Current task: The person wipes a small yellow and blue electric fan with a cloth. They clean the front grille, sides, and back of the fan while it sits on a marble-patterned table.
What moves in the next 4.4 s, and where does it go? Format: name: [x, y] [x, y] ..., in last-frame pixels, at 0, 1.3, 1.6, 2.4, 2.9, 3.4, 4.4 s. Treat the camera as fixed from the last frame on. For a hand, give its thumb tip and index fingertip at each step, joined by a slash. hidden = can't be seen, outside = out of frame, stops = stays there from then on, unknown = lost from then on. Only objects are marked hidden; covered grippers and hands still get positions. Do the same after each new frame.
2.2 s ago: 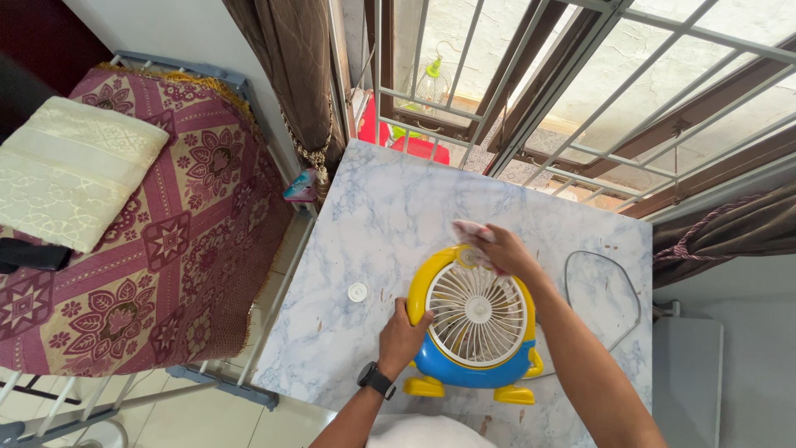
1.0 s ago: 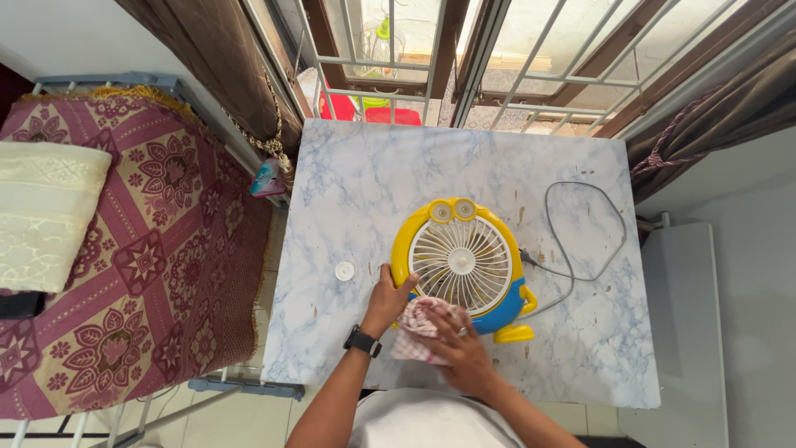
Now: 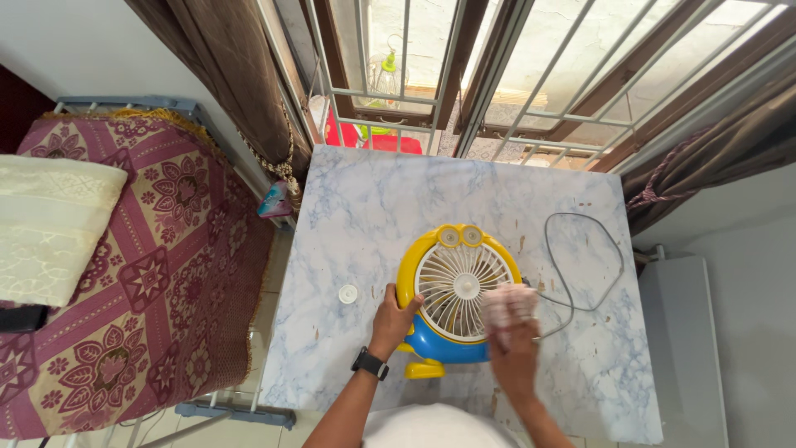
pink and white checked cloth: [509, 307] [463, 314] [506, 272] [433, 252] [530, 267] [472, 224] [491, 259]
left hand: [421, 296]/[404, 293] [421, 296]/[402, 290] [420, 297]/[390, 272] [422, 298]/[395, 265] stops
right hand: [490, 331]/[510, 303] [465, 344]/[468, 314] [497, 294]/[509, 279] [437, 279]/[432, 255] [526, 272]/[536, 268] [469, 237]/[472, 216] [488, 280]/[494, 254]

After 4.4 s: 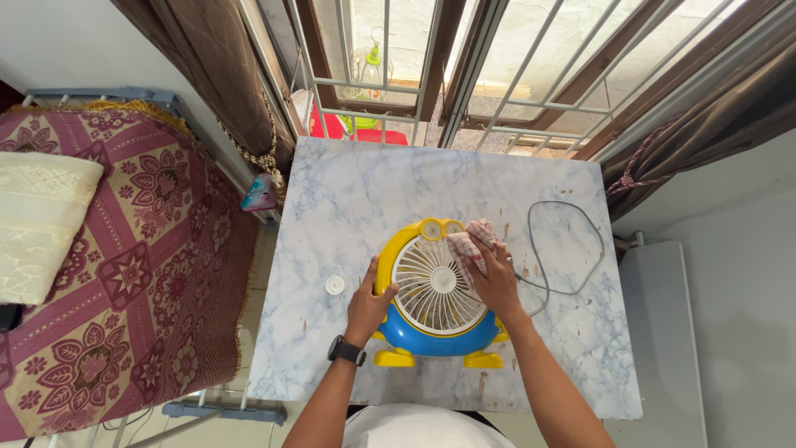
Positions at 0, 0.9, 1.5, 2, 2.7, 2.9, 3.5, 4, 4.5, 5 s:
pink and white checked cloth: [471, 244] [457, 226] [462, 314] [407, 261] [399, 343] [390, 334] [370, 302] [385, 238] [397, 224] [384, 339]
left hand: [397, 286]/[374, 254] [396, 284]/[373, 254] [396, 283]/[372, 253] [391, 285]/[375, 253] [356, 270]/[373, 261] [357, 269]/[375, 260] [333, 282]/[374, 274] [339, 280]/[375, 280] [342, 278]/[375, 270] [359, 274]/[376, 270]
right hand: [469, 264]/[474, 238] [456, 238]/[460, 213] [462, 342]/[462, 314] [413, 282]/[406, 256] [422, 364]/[397, 346] [406, 351]/[384, 338] [382, 327]/[369, 305] [385, 258]/[378, 234] [393, 240]/[394, 216] [405, 360]/[382, 342]

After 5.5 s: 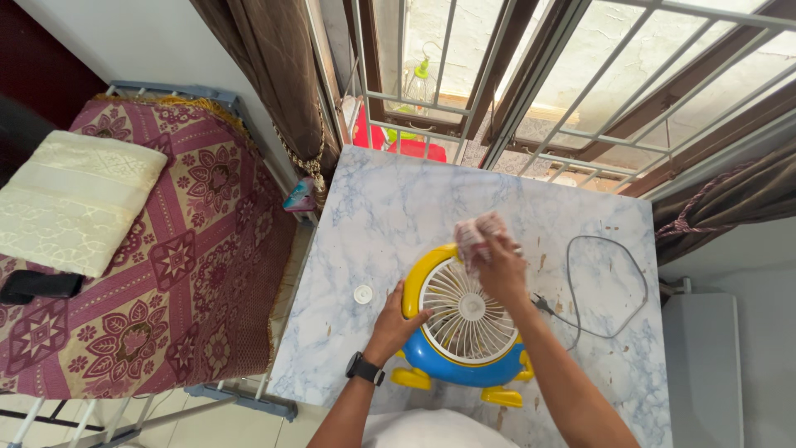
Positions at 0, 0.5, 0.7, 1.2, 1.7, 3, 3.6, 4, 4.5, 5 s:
pink and white checked cloth: [480, 240] [450, 245] [436, 248] [475, 240] [448, 249] [411, 264] [420, 270] [426, 364] [414, 352] [517, 336]
right hand: [476, 256]/[482, 234] [443, 263]/[440, 238] [430, 264]/[431, 238] [468, 254]/[474, 225] [454, 264]/[452, 239] [410, 292]/[402, 265] [427, 295]/[413, 266] [443, 394]/[428, 372] [426, 383]/[410, 362] [504, 358]/[518, 326]

